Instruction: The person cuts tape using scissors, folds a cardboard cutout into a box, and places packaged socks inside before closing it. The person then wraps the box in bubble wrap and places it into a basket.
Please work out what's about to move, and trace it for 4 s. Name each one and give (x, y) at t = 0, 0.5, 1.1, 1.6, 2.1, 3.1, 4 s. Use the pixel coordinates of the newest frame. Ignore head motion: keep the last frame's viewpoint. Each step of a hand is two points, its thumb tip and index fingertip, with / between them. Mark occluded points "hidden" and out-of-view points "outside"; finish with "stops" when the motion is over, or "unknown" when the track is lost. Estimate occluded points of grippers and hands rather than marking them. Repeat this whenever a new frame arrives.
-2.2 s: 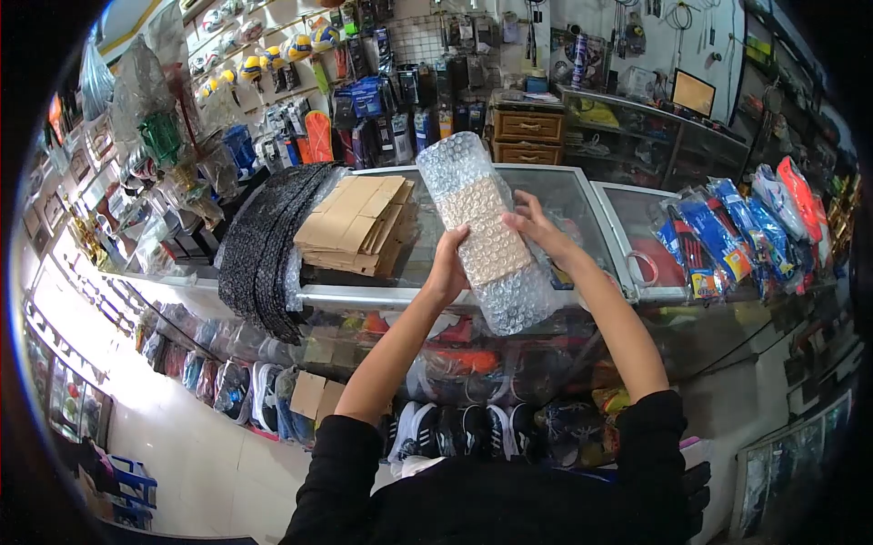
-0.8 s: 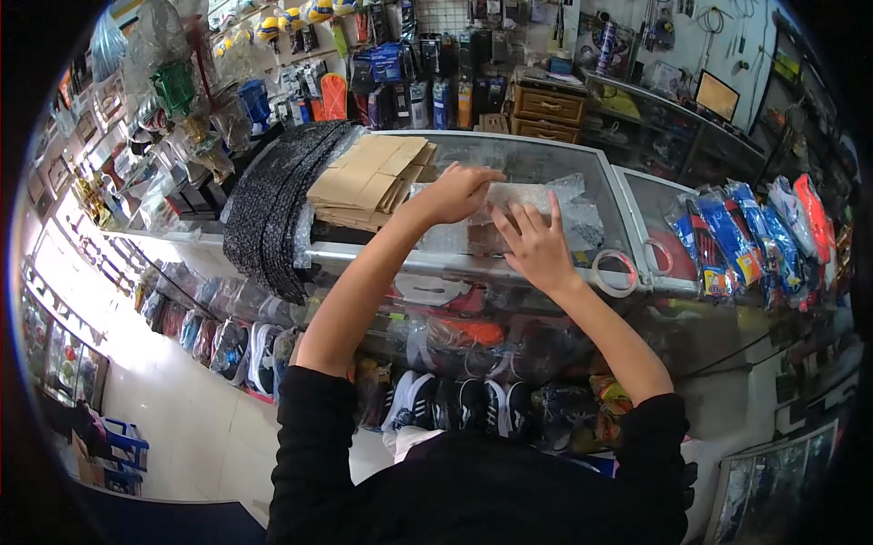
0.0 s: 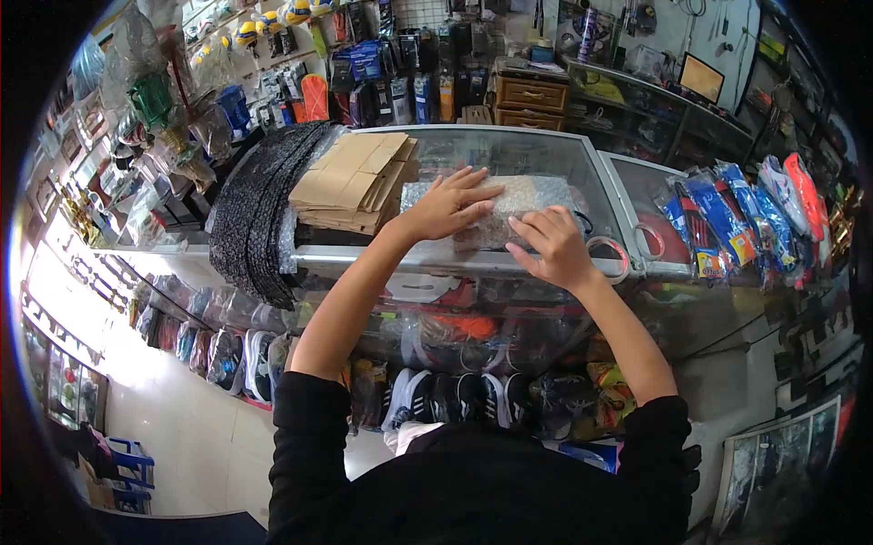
left hand: (491, 211)/(500, 189) (500, 223)/(500, 191) (483, 228)/(490, 195) (491, 221)/(498, 189) (491, 229)/(494, 201) (500, 231)/(488, 211) (500, 232)/(488, 210)
right hand: (519, 240)/(513, 224) (514, 231)/(515, 226) (441, 233)/(439, 224) (453, 251)/(452, 245) (503, 207)/(505, 184) (502, 226)/(505, 223) (502, 216)/(507, 214)

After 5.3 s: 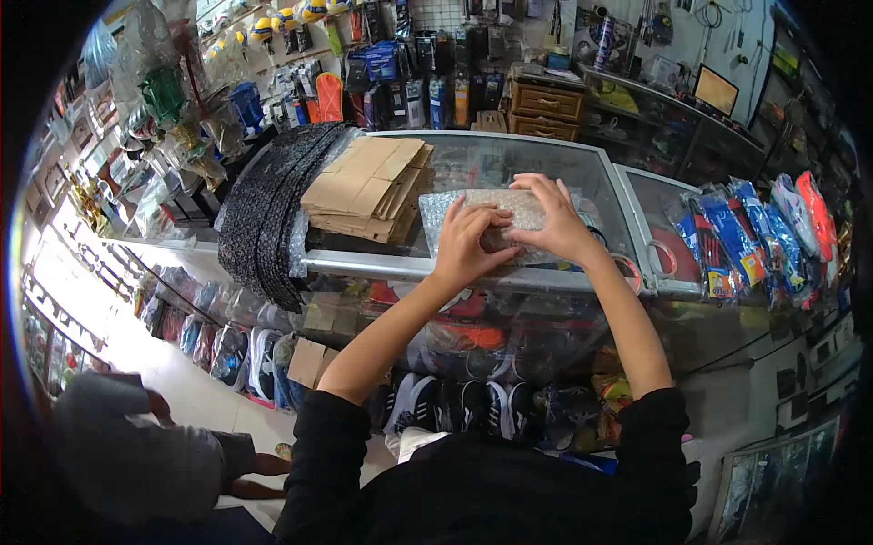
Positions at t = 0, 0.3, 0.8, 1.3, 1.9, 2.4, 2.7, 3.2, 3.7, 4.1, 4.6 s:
bubble-wrapped cardboard box: (505, 225) (508, 229) (519, 201) (522, 208) (522, 336) (566, 462) (609, 501) (684, 494) (697, 458) (712, 456) (709, 455)
left hand: (515, 248)/(506, 223) (503, 238)/(495, 198) (430, 181)/(423, 164) (486, 205)/(520, 207) (507, 324)/(524, 326) (559, 445)/(569, 447) (608, 495)/(610, 486) (679, 492)/(672, 471) (690, 452)/(684, 444) (693, 460)/(700, 442) (684, 472)/(699, 456)
right hand: (511, 234)/(517, 186) (515, 236)/(510, 170) (524, 177)/(524, 173) (558, 192)/(516, 195) (609, 288)/(627, 226) (636, 446)/(641, 426) (638, 516)/(632, 490) (686, 500)/(679, 493) (698, 460)/(688, 460) (689, 465)/(709, 461) (681, 468)/(700, 457)

